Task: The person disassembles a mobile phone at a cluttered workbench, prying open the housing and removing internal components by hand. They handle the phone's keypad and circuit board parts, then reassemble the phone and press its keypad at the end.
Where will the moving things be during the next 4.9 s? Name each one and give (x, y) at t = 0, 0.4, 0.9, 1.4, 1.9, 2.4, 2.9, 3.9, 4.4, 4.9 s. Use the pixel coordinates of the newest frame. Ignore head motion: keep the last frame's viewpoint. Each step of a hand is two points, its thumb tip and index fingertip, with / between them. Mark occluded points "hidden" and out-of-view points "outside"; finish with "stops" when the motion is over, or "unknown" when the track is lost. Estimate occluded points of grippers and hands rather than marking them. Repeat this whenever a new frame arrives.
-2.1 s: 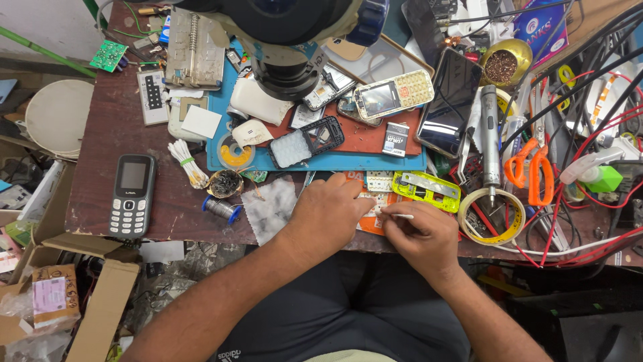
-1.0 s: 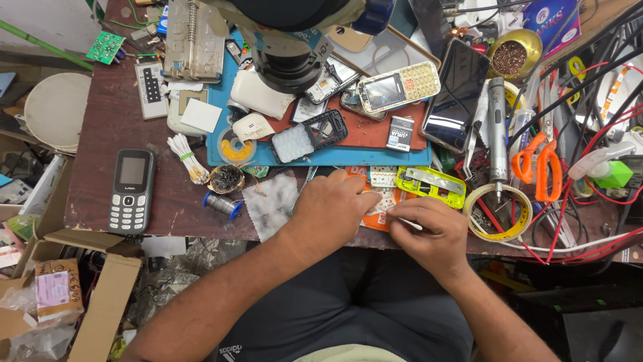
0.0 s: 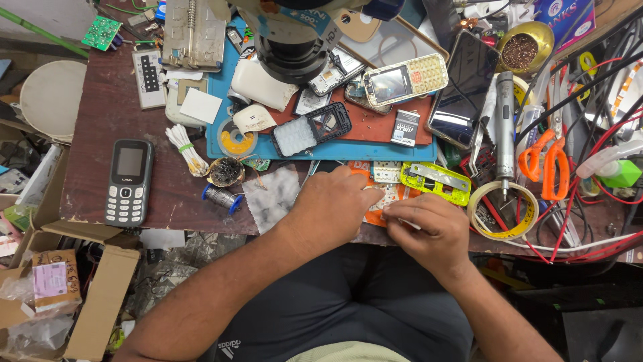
white cotton swab: (403, 220) (398, 223) (401, 222) (399, 220) (400, 219) (419, 214) (416, 214) stops
right hand: (392, 216)/(390, 210) (384, 219)/(387, 213) (386, 218)/(389, 213) (385, 214)/(386, 208) (386, 214)/(387, 208) (401, 208)/(408, 205) (403, 205)/(418, 191) (401, 201)/(417, 183) (403, 201)/(421, 177) (397, 203)/(416, 169)

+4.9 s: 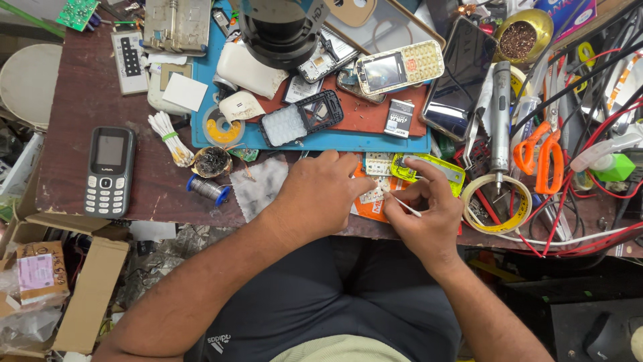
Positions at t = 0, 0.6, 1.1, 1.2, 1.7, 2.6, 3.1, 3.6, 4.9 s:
left hand: (349, 199)/(372, 186) (351, 197)/(372, 185) (355, 199)/(373, 188) (359, 201)/(370, 191) (365, 199)/(362, 195) (371, 209)/(371, 181) (371, 210)/(373, 171) (371, 210)/(371, 172) (371, 212)/(369, 175)

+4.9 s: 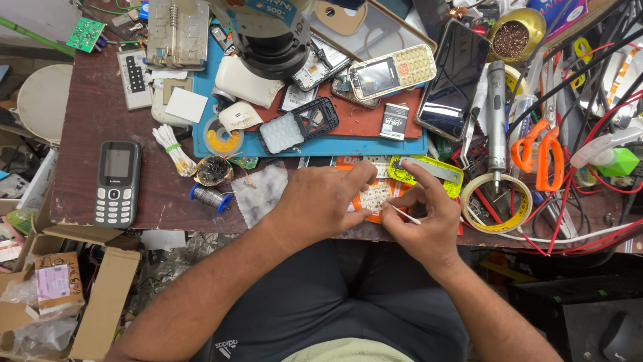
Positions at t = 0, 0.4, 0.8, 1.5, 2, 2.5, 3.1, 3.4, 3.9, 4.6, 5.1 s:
white cotton swab: (403, 213) (395, 215) (395, 214) (396, 213) (391, 214) (389, 213) (389, 214) (402, 206) (393, 208) stops
right hand: (388, 206)/(405, 162) (382, 208)/(393, 167) (381, 208)/(390, 169) (382, 208)/(395, 168) (378, 209)/(388, 169) (375, 210)/(385, 169) (376, 210)/(385, 169) (384, 202)/(403, 156) (376, 203)/(391, 156) (380, 198)/(402, 151) (378, 198)/(397, 153)

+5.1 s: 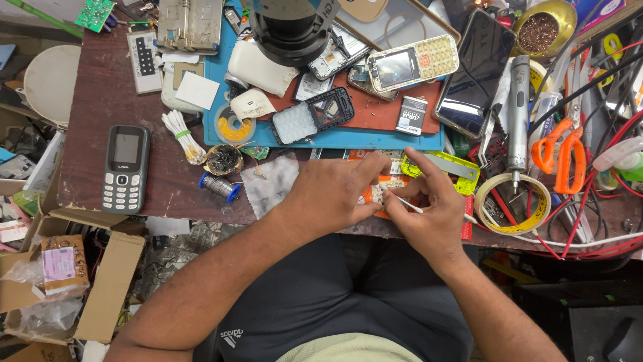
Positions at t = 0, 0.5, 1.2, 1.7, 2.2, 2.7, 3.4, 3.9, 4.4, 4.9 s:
white cotton swab: (405, 202) (406, 202) (400, 203) (421, 200) (414, 203) (410, 202) (418, 203) (413, 203) (412, 203) (421, 203)
right hand: (389, 194)/(411, 148) (389, 194)/(415, 147) (385, 198)/(407, 149) (400, 190)/(430, 147) (397, 196)/(422, 151) (393, 195)/(415, 152) (403, 195)/(430, 148) (400, 195)/(423, 148) (399, 194)/(424, 149) (405, 193)/(434, 150)

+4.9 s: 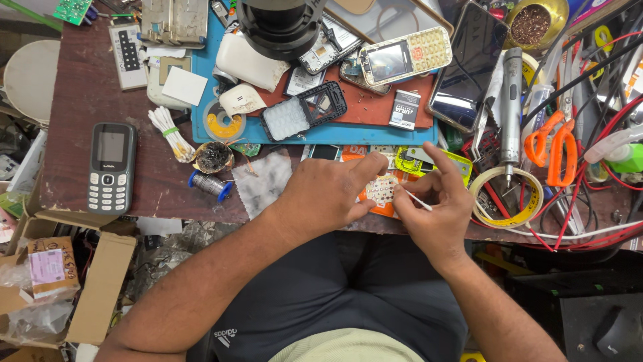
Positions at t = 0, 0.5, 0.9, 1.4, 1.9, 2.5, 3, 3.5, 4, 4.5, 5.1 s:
right hand: (399, 188)/(427, 144) (397, 189)/(420, 143) (397, 189)/(421, 143) (403, 189)/(437, 143) (398, 188)/(428, 142) (402, 187)/(430, 142) (407, 184)/(440, 144) (404, 185)/(434, 147) (401, 185)/(429, 146) (399, 186)/(425, 147) (398, 187)/(423, 148)

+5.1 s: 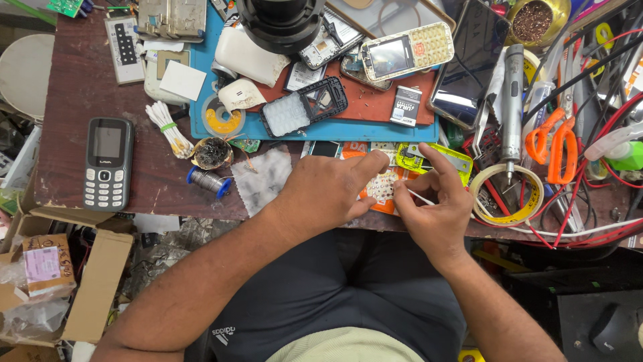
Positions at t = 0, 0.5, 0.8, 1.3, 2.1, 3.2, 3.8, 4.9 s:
white cotton swab: (417, 194) (411, 193) (411, 194) (417, 194) (430, 203) (431, 200) (418, 199) (413, 201)
right hand: (398, 184)/(424, 145) (393, 183)/(418, 145) (392, 184)/(416, 145) (398, 184)/(426, 146) (412, 190)/(447, 154) (413, 187)/(456, 149) (401, 188)/(433, 149) (396, 188)/(423, 151)

